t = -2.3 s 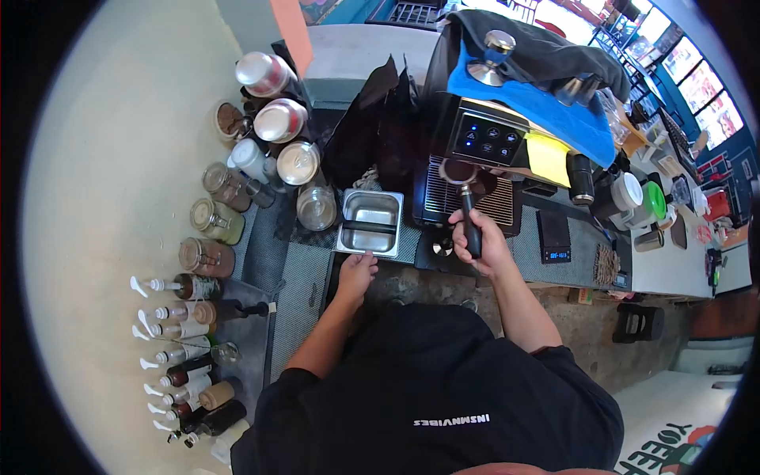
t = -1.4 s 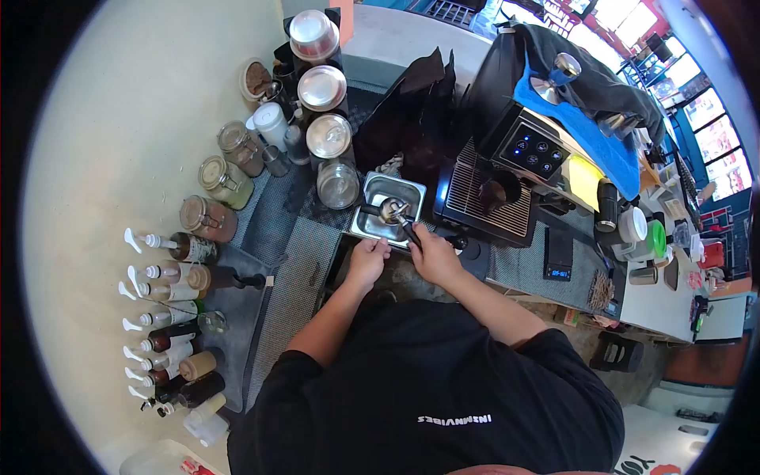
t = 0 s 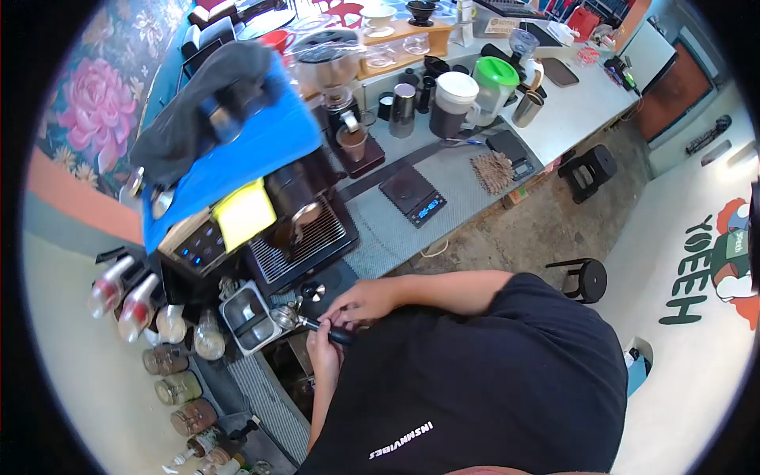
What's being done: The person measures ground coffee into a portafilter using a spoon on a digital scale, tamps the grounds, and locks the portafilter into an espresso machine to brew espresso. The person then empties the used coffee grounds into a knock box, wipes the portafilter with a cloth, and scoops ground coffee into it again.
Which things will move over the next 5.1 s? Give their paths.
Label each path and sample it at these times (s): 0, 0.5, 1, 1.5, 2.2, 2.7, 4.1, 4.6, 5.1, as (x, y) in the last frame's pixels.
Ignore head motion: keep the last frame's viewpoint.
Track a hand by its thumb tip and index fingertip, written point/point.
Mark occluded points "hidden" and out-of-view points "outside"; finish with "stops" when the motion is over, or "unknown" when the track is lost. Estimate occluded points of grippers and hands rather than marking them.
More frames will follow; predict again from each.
portafilter with black handle: (303, 322) (366, 287) (350, 336) (327, 431) (309, 446) (307, 445) (283, 415) (292, 390) (303, 375)
brown shaggy cloth: (492, 171) (490, 164) (353, 289) (312, 414) (294, 430) (308, 429) (305, 415) (302, 389) (313, 360)
left hand: (323, 317)/(330, 314) (389, 296)/(389, 301) (374, 346)/(375, 353) (345, 435)/(350, 440) (330, 449)/(334, 454) (329, 447)/(328, 447) (319, 427)/(308, 425) (318, 402)/(313, 405) (324, 393)/(316, 392)
right hand: (346, 318)/(337, 322) (495, 173)/(497, 167) (359, 301)/(353, 284) (323, 412)/(316, 425) (308, 436)/(292, 440) (295, 440)/(288, 440) (294, 426)/(290, 423) (302, 398)/(293, 395) (311, 374)/(299, 362)

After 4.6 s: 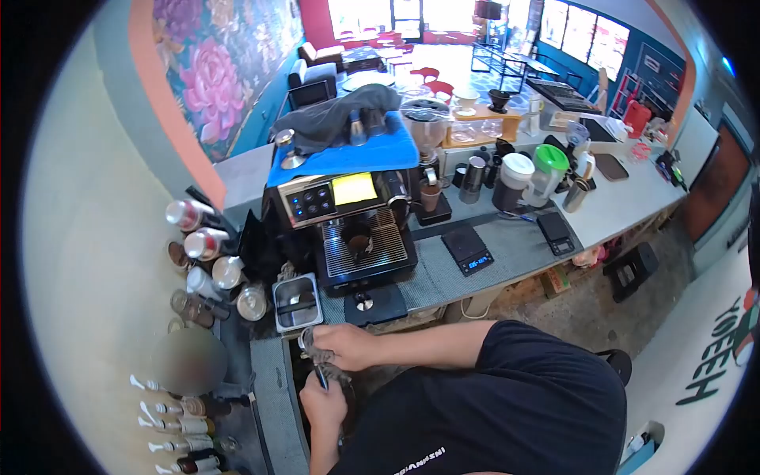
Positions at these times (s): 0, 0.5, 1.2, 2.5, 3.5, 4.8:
portafilter with black handle: (315, 360) (331, 351) (324, 347) (486, 229) (467, 222) (459, 218)
brown shaggy cloth: (325, 361) (343, 347) (342, 334) (523, 226) stops
left hand: (333, 379)/(326, 382) (343, 373)/(335, 371) (339, 362)/(350, 364) (495, 258)/(480, 241) (457, 267)/(454, 274) (447, 276)/(445, 285)
right hand: (324, 362)/(318, 356) (339, 351)/(332, 340) (344, 311)/(328, 325) (484, 244)/(483, 252) (475, 233)/(475, 229) (444, 186)/(442, 181)

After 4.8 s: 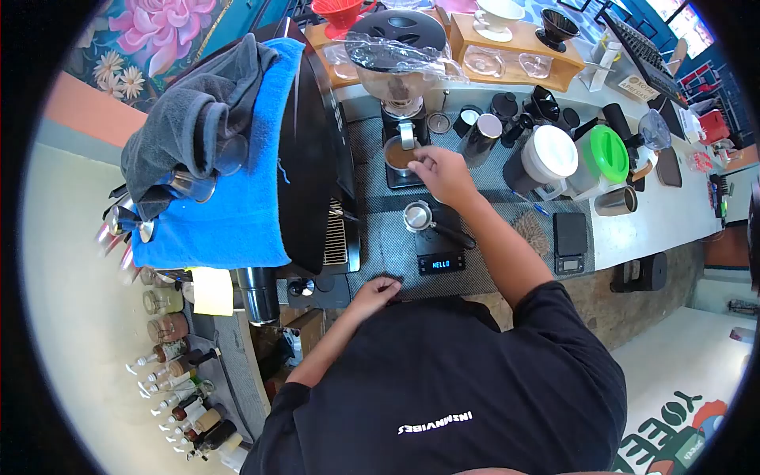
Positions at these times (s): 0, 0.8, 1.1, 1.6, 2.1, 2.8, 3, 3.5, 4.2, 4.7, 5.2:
metal spoon: (411, 154) (414, 152) (412, 152) (408, 155) (414, 156) (418, 152) (424, 175) (429, 218) (413, 163) (414, 155) (415, 155)
left hand: (400, 284)/(400, 286) (385, 283)/(390, 280) (380, 285)/(387, 283) (388, 280)/(396, 275) (384, 281)/(394, 276) (401, 259)/(399, 247) (386, 235)/(393, 233) (381, 212)/(390, 201) (395, 205)/(389, 194) (425, 191)/(397, 175) (424, 193)/(397, 172)
right hand: (419, 165)/(420, 154) (423, 150)/(422, 142) (420, 151)/(421, 146) (417, 154)/(415, 151) (428, 144)/(425, 147) (439, 141)/(433, 143) (450, 162)/(444, 164) (444, 213)/(442, 209) (434, 168)/(428, 161) (427, 152)/(427, 150) (430, 155)/(427, 152)

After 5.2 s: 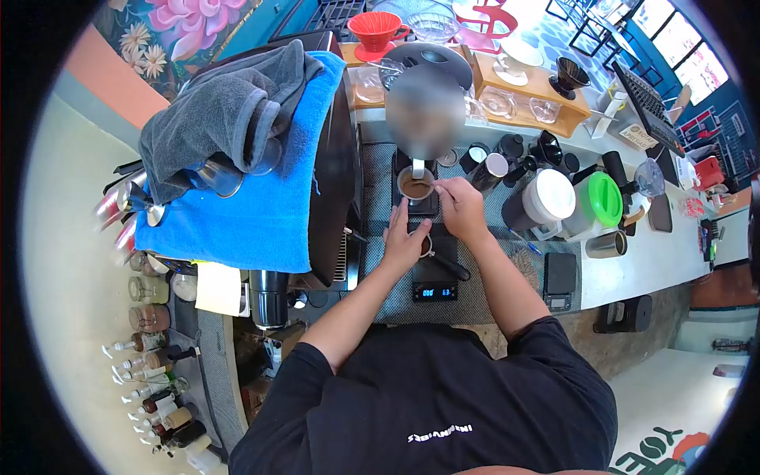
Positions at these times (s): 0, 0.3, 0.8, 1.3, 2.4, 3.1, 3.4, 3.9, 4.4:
metal spoon: (426, 185) (428, 187) (427, 190) (435, 196) (438, 235) (424, 182) (430, 187) (433, 190) (437, 195)
left hand: (428, 222)/(404, 199) (429, 222)/(404, 199) (394, 217)/(393, 211) (379, 219)/(390, 212) unknown
right hand: (440, 187)/(438, 183) (442, 183)/(441, 184) (445, 180)/(442, 183) (462, 192)/(455, 193) (459, 234)/(454, 231) (441, 189)/(438, 186) (444, 183)/(444, 184) (448, 184)/(447, 184) (463, 192)/(457, 193)

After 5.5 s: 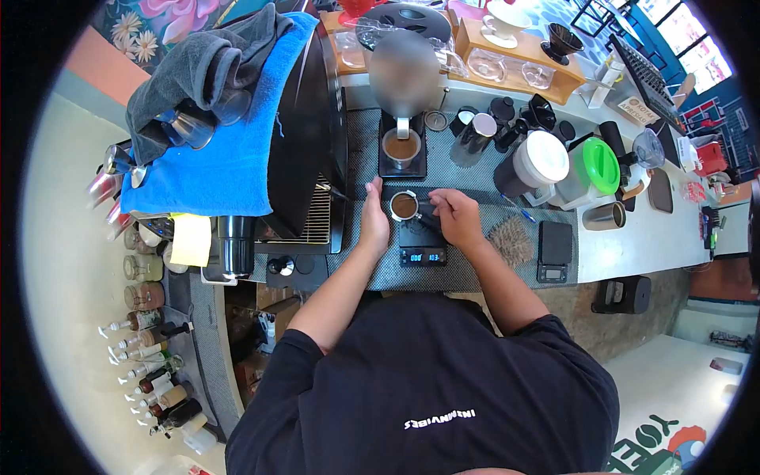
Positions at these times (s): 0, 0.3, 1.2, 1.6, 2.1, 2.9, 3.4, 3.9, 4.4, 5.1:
metal spoon: (419, 201) (423, 187) (412, 146) (416, 147) (412, 152) (423, 184) (421, 205) (420, 200) (408, 147) (417, 149)
left hand: (365, 184)/(377, 179) (368, 177)/(378, 172) (235, 328)/(267, 310) unknown
right hand: (439, 198)/(433, 194) (444, 186)/(440, 181) (432, 147)/(432, 145) (431, 149)/(430, 146) (428, 144)/(424, 144) (449, 177)/(443, 176) (439, 202)/(435, 201) (441, 200)/(435, 194) (418, 149)/(417, 145) (438, 144)/(434, 145)

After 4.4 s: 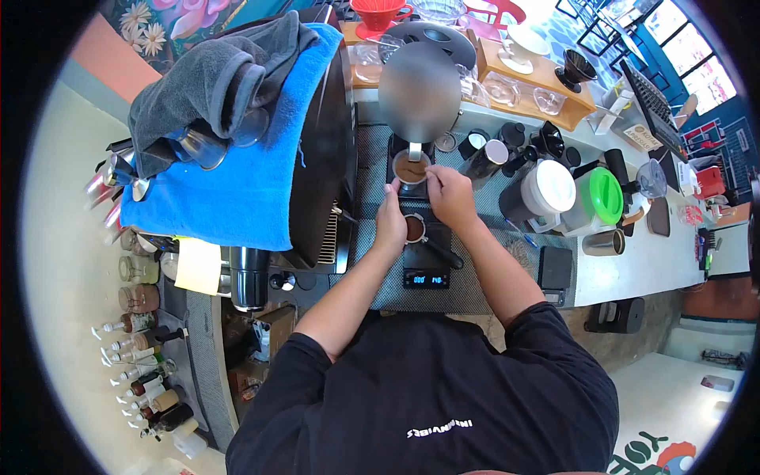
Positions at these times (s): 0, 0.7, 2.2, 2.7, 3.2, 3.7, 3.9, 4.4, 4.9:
metal spoon: (420, 171) (428, 173) (432, 212) (419, 173) (428, 175) (432, 218) (431, 224) stops
left hand: (385, 184)/(399, 178) (379, 192)/(391, 189) (370, 201)/(384, 195) (382, 183)/(400, 182) (377, 188)/(392, 187) (371, 210)/(386, 205) stops
right hand: (430, 174)/(429, 169) (450, 169)/(445, 170) (455, 210)/(451, 204) (429, 172)/(428, 167) (450, 171)/(444, 172) (455, 214)/(450, 214) (449, 221)/(445, 220) (446, 236)/(443, 229) (453, 232)/(451, 225)

